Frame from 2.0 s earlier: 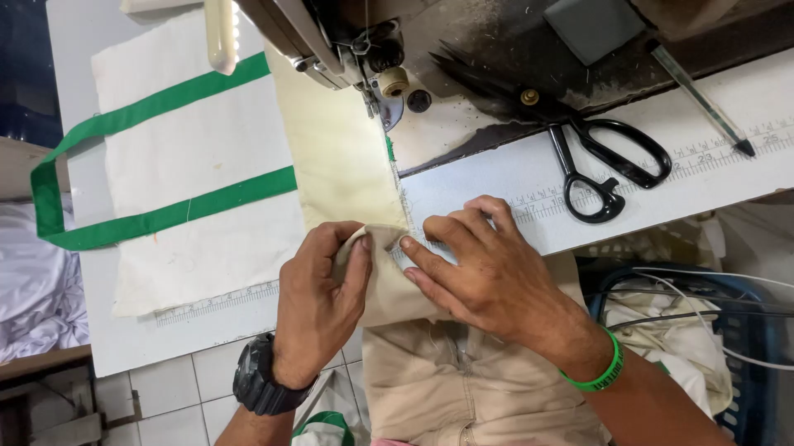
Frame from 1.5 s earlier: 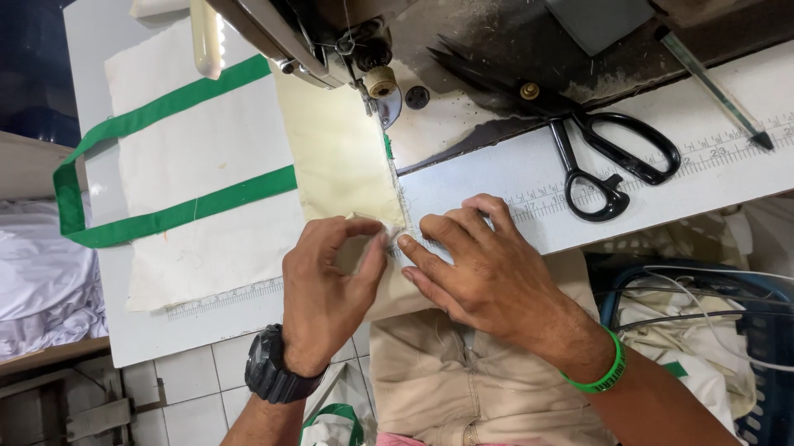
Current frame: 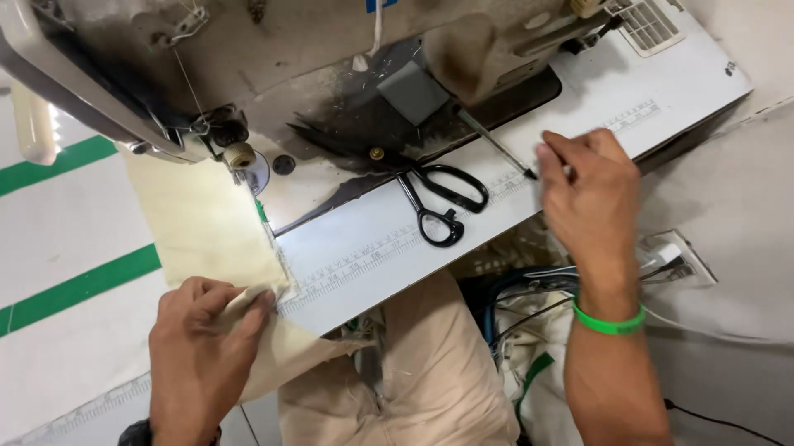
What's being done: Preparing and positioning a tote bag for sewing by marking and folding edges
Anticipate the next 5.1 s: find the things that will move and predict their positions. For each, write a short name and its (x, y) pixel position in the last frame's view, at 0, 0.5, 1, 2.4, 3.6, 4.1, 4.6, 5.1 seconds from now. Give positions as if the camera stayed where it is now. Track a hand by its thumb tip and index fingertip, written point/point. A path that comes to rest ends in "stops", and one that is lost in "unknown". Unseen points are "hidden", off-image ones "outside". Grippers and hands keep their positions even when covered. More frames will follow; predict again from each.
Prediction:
clear ballpoint pen with black ends: (496, 144) (526, 234) (340, 266) (310, 274) (508, 118) (511, 121) (475, 148) (475, 148)
long cream fabric strip: (205, 217) (193, 226) (198, 227) (196, 227) (191, 223) (192, 225) (193, 225) (187, 229)
right hand: (542, 147)/(544, 131) (459, 214)/(480, 217) (271, 260)/(310, 284) (265, 265)/(302, 290) (515, 125)/(510, 90) (515, 117)/(513, 105) (323, 314)/(296, 303) (301, 310)/(278, 300)

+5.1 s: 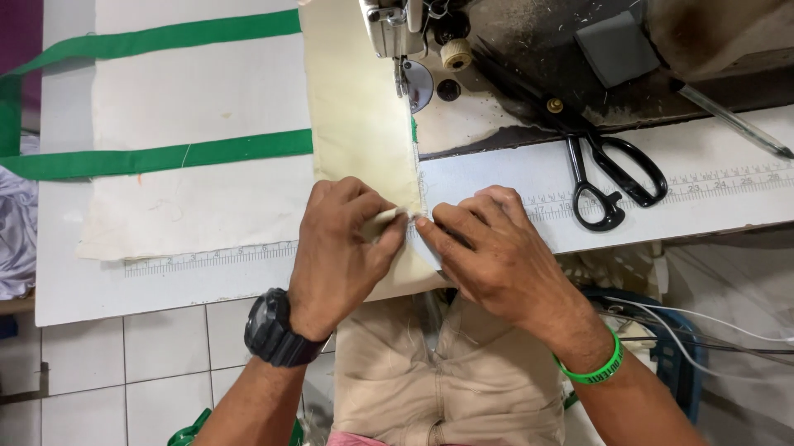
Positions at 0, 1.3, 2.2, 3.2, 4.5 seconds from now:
clear ballpoint pen with black ends: (733, 119) (728, 115) (496, 194) (499, 193) (533, 180)
left hand: (402, 216)/(393, 222) (391, 208)/(384, 225) (401, 241)/(405, 221) (397, 216)/(393, 210) (403, 253)/(406, 219)
right hand: (435, 238)/(420, 220) (725, 131)/(749, 104) (430, 175)/(436, 185) (431, 172)/(442, 200) (497, 165)/(496, 174)

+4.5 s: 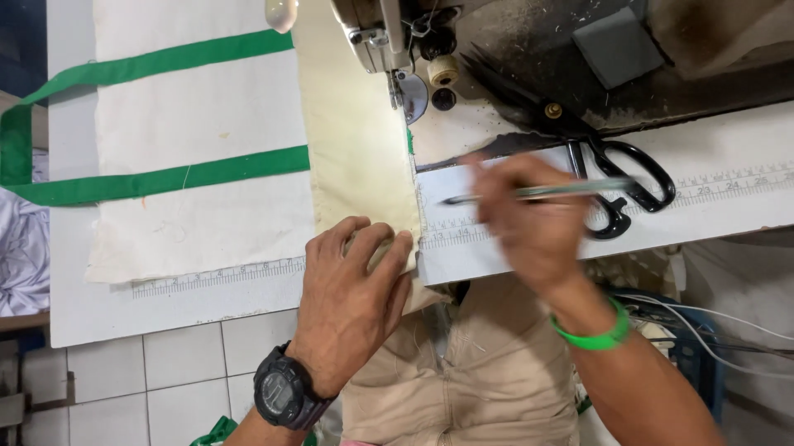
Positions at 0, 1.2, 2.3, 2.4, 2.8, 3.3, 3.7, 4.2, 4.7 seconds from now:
clear ballpoint pen with black ends: (536, 192) (752, 122) stops
long cream fabric strip: (357, 139) (348, 146) (346, 125) (349, 125) (345, 119) stops
left hand: (405, 269)/(407, 235) (392, 270)/(397, 247) (406, 207)/(396, 162) (408, 209)/(397, 158) (405, 204)/(392, 160) (405, 205)/(392, 152) stops
right hand: (497, 180)/(496, 188) (443, 249)/(420, 235) (432, 255)/(429, 240) stops

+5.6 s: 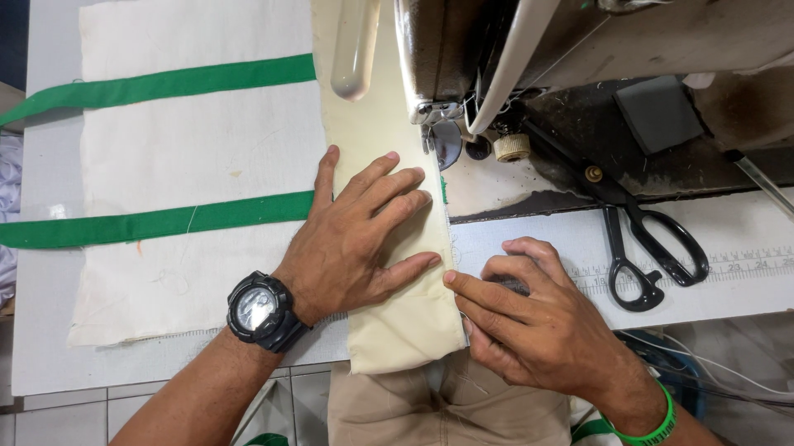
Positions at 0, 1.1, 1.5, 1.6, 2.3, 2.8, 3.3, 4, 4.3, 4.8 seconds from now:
long cream fabric strip: (377, 159) (378, 156) (379, 153) (379, 152) (377, 144) (378, 131) (383, 107) (380, 111) stops
white tote panel with green handle: (211, 146) (211, 146) (211, 146) (211, 146) (210, 130) (211, 106) (212, 73) (215, 48) stops
left hand: (437, 259)/(425, 200) (436, 259)/(422, 202) (436, 260)/(425, 192) (436, 260)/(425, 196) (433, 246)/(423, 184) (433, 213)/(420, 153) (429, 180)/(414, 125) (437, 218)/(424, 198) (431, 224)/(425, 196) (429, 224)/(427, 192)
right hand: (467, 313)/(459, 300) (467, 312)/(456, 296) (465, 311)/(459, 297) (466, 312)/(461, 299) (464, 296)/(454, 282) (461, 265)/(451, 244) (466, 237)/(451, 213) (474, 226)/(446, 190) (481, 224)/(447, 194) (475, 222)/(443, 184)

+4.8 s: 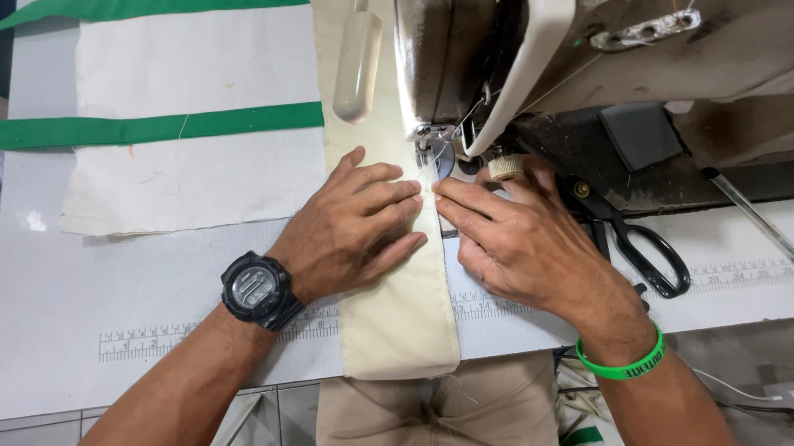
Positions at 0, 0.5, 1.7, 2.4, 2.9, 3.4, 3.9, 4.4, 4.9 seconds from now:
long cream fabric strip: (372, 126) (372, 127) (370, 108) (376, 103) (372, 97) (381, 144) (326, 154) (332, 91) (353, 175)
white tote panel with green handle: (208, 62) (209, 61) (201, 40) stops
left hand: (424, 237)/(422, 205) (424, 238)/(422, 202) (416, 202)/(413, 169) (417, 199)/(416, 166) (416, 202)/(414, 167) (434, 374)/(422, 305) (222, 117)/(197, 157) (199, 38)/(198, 43) (281, 179)/(253, 215)

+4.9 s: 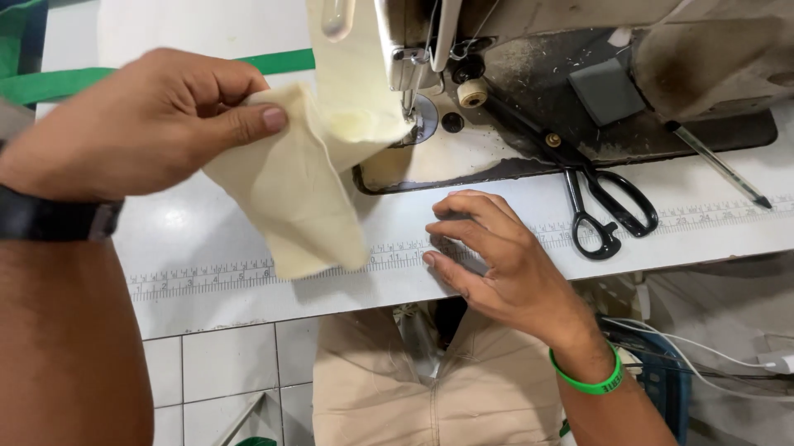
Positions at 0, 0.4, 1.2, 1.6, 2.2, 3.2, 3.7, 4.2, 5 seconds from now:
long cream fabric strip: (341, 118) (342, 114) (346, 102) (364, 132) (378, 132) (421, 158) (377, 180) (373, 185) (362, 185)
white tote panel with green handle: (211, 27) (211, 27) (211, 27) (211, 27) (206, 19) (221, 246) (225, 255) (223, 248) (236, 253)
left hand: (278, 118)/(254, 152) (345, 106)/(289, 71) (323, 66)/(297, 55) (377, 155)/(377, 148) (334, 124)/(333, 68) (348, 133)/(346, 141) (355, 124)/(372, 79) (378, 159)/(379, 133) (380, 118)/(388, 106)
right hand: (430, 254)/(434, 230) (448, 194)/(450, 163) (438, 159)/(416, 129) (440, 167)/(420, 140) (427, 359)/(468, 320) (766, 199)/(733, 149) unknown

